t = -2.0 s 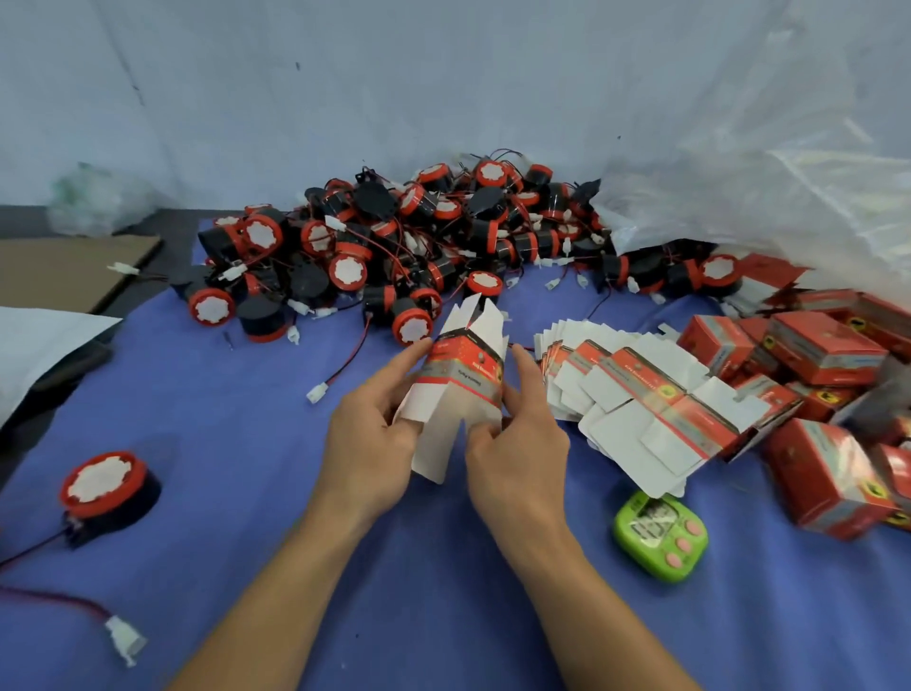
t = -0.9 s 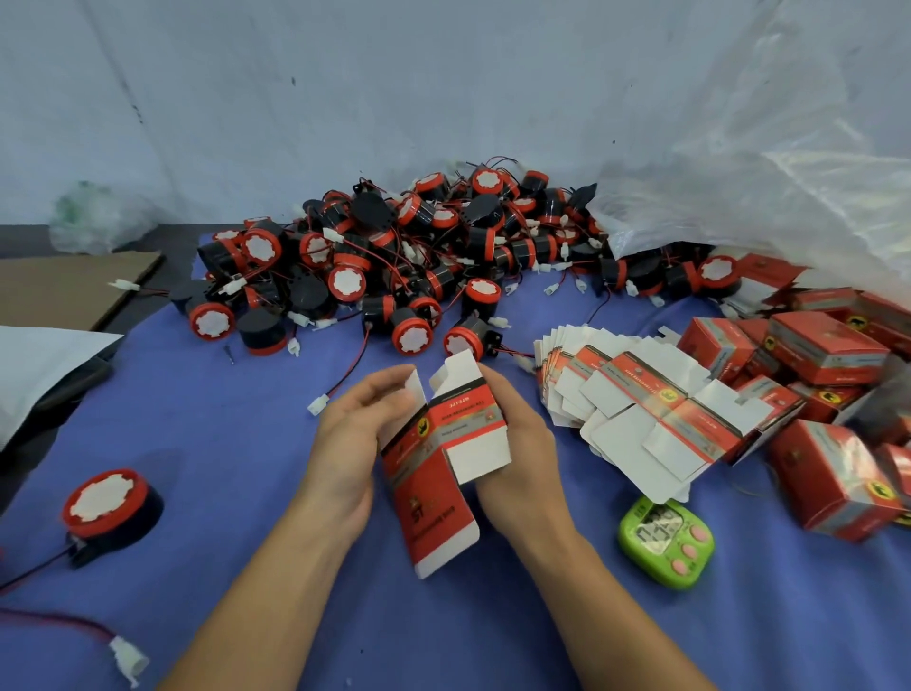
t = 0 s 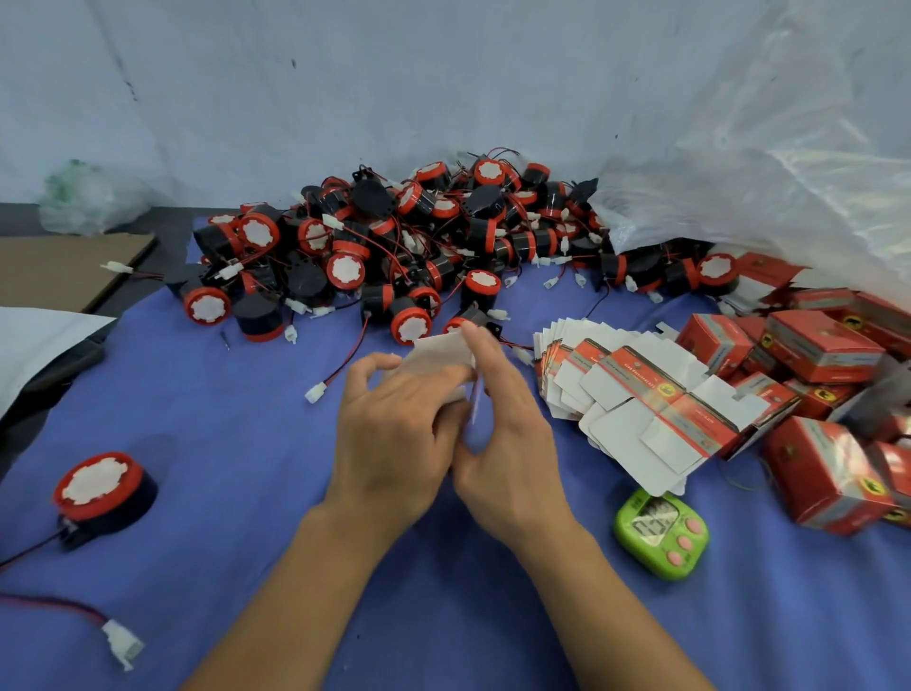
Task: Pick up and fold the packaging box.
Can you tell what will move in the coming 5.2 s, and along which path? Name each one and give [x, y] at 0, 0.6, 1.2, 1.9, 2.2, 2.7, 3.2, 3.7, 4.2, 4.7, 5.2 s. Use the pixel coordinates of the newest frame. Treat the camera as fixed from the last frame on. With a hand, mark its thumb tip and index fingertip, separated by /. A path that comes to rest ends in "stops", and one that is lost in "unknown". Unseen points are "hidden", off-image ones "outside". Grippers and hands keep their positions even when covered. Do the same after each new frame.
red and white packaging box: [441, 363] [412, 382] [431, 393] [437, 405] [444, 424] [471, 427] [467, 443] [460, 443] [462, 458] [466, 453] [449, 443]
left hand: [456, 390]/[467, 379] [424, 370]/[345, 300] [438, 382]/[427, 396] [412, 392]/[435, 374] [400, 379]/[422, 389] [434, 372]/[472, 354] [437, 398]/[470, 403] [438, 426]/[459, 380] [418, 424]/[453, 409] [450, 435]/[471, 392] [407, 366]/[436, 361]
right hand: [459, 422]/[473, 325] [452, 396]/[459, 369] [462, 394]/[456, 361] [461, 398]/[443, 356] [483, 368]/[440, 365] [496, 417]/[473, 362] [493, 417]/[465, 393] [494, 408]/[466, 388] [464, 400]/[450, 406] [482, 435]/[472, 404] [464, 415]/[449, 428]

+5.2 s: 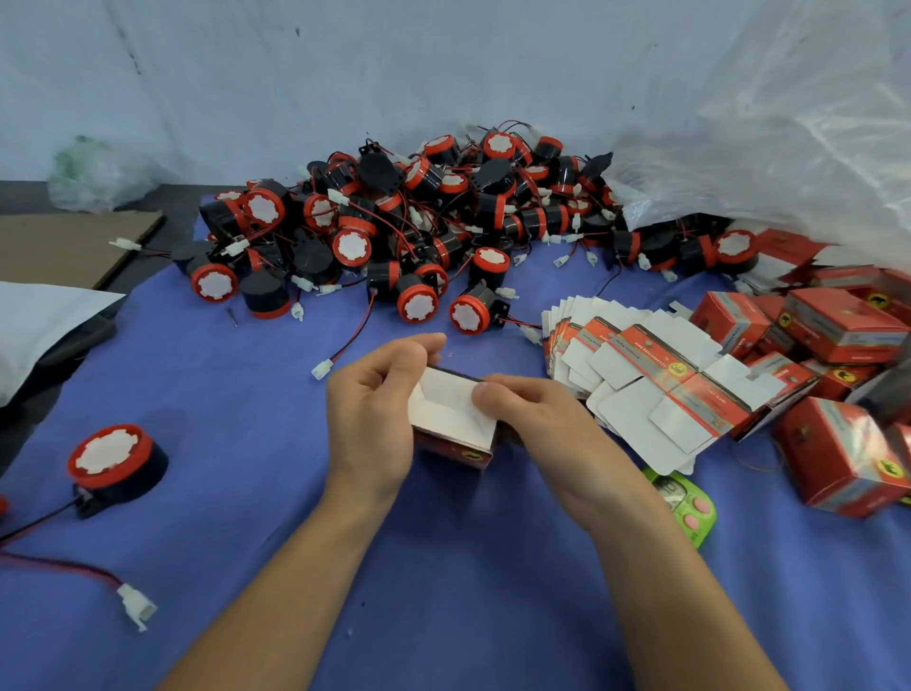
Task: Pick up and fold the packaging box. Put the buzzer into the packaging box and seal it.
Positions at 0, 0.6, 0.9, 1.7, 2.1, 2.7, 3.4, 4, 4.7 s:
red and white packaging box: [453, 419] [446, 395] [434, 389] [444, 390] [452, 390] [456, 410] [462, 408] [464, 410] [457, 406]
red and black buzzer with wire: [478, 309] [478, 309] [478, 309] [477, 307] [492, 133] [448, 371] [446, 406] stops
left hand: [410, 341]/[441, 337] [424, 385]/[407, 323] [386, 388]/[385, 307] [394, 399]/[419, 346] [408, 404]/[436, 366] [442, 398]/[457, 359] [453, 435]/[469, 352] [450, 408]/[453, 349] [449, 412]/[465, 356]
right hand: [468, 391]/[454, 405] [444, 450]/[428, 397] [482, 371]/[508, 317] [476, 336]/[485, 300] [478, 190]/[489, 121] [470, 384]/[431, 322] [482, 392]/[478, 394] [524, 377]/[520, 392] [488, 392]/[490, 403]

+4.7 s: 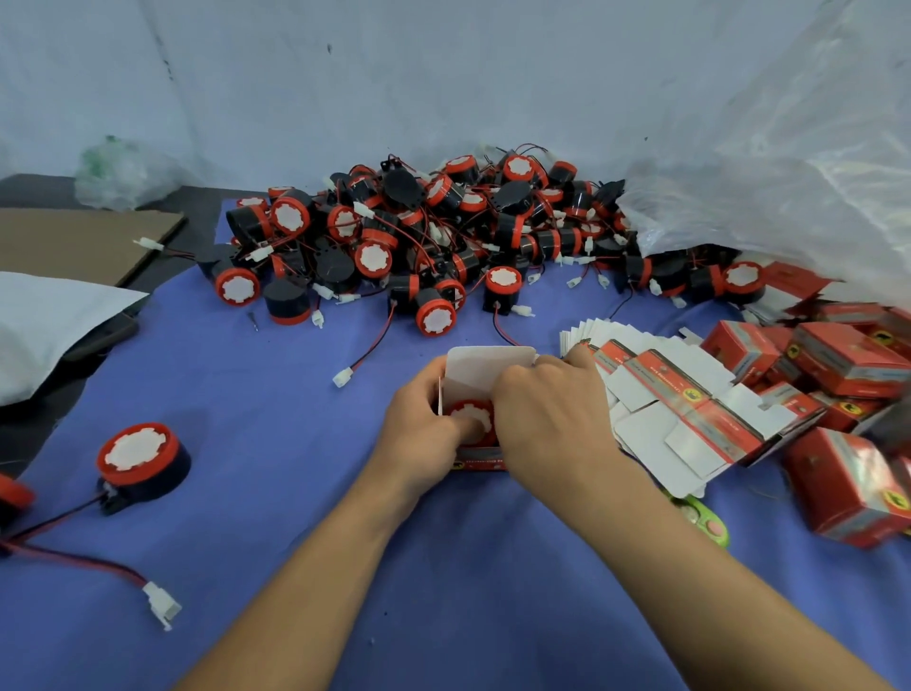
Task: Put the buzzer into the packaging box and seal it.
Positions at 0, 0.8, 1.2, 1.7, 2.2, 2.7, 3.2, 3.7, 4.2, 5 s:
left hand: [468, 426]/[488, 371] [479, 432]/[490, 371] [483, 429]/[494, 377] [482, 425]/[496, 378] [483, 421]/[493, 373] [482, 419]/[492, 375] [484, 420]/[486, 376] [487, 398]/[479, 353] [483, 427]/[495, 386] [479, 451]/[491, 408]
right hand: [510, 408]/[514, 418] [536, 429]/[540, 445] [523, 400]/[512, 421] [535, 412]/[513, 427] [543, 406]/[540, 432] [521, 412]/[506, 435] [524, 412]/[519, 376] [509, 418]/[537, 402] [509, 444]/[496, 401] [500, 468]/[503, 441]

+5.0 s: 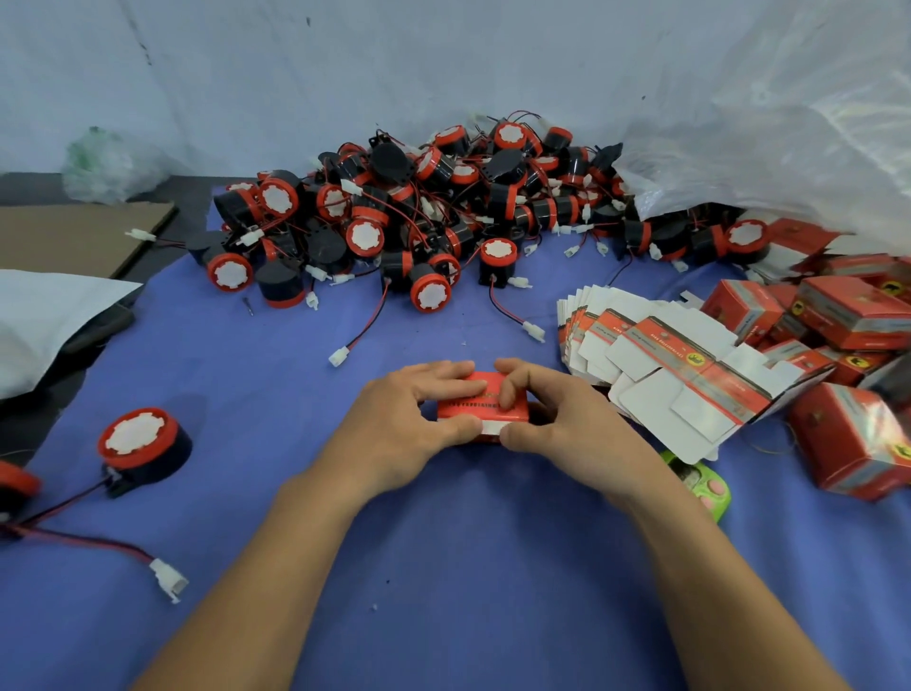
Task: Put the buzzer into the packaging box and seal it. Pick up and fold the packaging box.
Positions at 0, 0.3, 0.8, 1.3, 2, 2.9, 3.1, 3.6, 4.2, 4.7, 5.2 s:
red and white packaging box: [483, 406] [488, 410] [484, 410] [490, 409] [482, 404] [522, 407] [785, 241] [907, 376] stops
red and white packaging box: [695, 370] [695, 370] [695, 370] [695, 370] [695, 370] [695, 370] [695, 370] [657, 361] [625, 338] [514, 334] [487, 372]
left hand: [477, 423]/[487, 379] [482, 408]/[493, 380] [465, 438]/[496, 374] [480, 444]/[489, 368] [474, 426]/[472, 346] [511, 360]/[536, 368] [610, 306]/[623, 310] [641, 370]/[622, 308] [556, 330]/[581, 310] [450, 347]/[477, 308] [472, 416]/[495, 366]
right hand: [497, 438]/[499, 410] [500, 417]/[486, 391] [508, 425]/[488, 387] [518, 453]/[520, 368] [500, 426]/[530, 358] [563, 403]/[547, 406] [878, 279]/[752, 290] [648, 396]/[685, 346] [637, 358]/[725, 278] [588, 359]/[561, 331] [522, 384]/[501, 336]

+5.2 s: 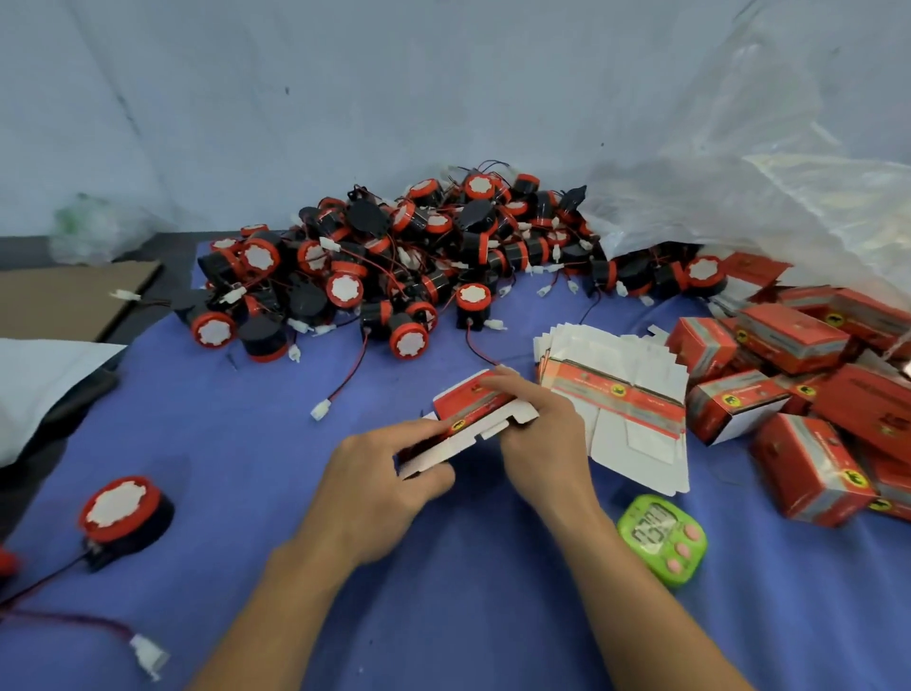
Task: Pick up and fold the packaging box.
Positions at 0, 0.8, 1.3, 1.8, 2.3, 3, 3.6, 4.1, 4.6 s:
red and white packaging box: [463, 420] [438, 426] [428, 423] [421, 421] [423, 417] [439, 449] [441, 450] [439, 449] [434, 429]
left hand: [448, 468]/[467, 417] [399, 396]/[405, 389] [412, 446]/[358, 332] [401, 440]/[361, 326] [398, 412]/[381, 345] [422, 420]/[452, 385] [383, 407]/[416, 405] [418, 427]/[414, 450] [381, 418]/[397, 404]
right hand: [498, 429]/[474, 385] [479, 403]/[500, 453] [479, 418]/[457, 432] [434, 491]/[401, 397] [447, 439]/[430, 430] [462, 419]/[460, 446] [469, 417]/[502, 460] [461, 414]/[474, 434] [446, 423]/[457, 387]

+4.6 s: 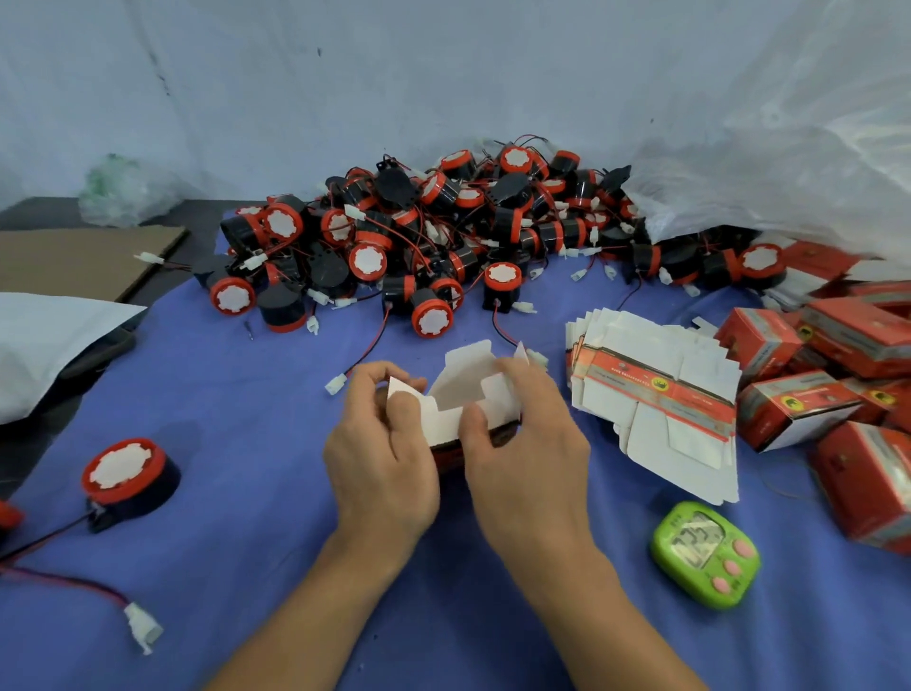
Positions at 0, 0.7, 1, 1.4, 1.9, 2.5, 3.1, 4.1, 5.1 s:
red and white packaging box: [455, 410] [460, 416] [473, 415] [467, 416] [479, 431] [473, 456] [479, 457] [463, 401] [424, 408]
left hand: [398, 394]/[416, 381] [449, 429]/[457, 379] [467, 421]/[467, 354] [422, 362]/[466, 347] [461, 414]/[464, 386] [449, 437]/[489, 420] [465, 409]/[486, 394] [468, 403]/[454, 346] [395, 380]/[401, 377]
right hand: [469, 405]/[482, 366] [507, 381]/[493, 385] [503, 403]/[490, 379] [505, 400]/[490, 381] [511, 407]/[488, 399] [488, 422]/[484, 409] [494, 397]/[485, 411] [494, 446]/[474, 419] [424, 493]/[419, 482]

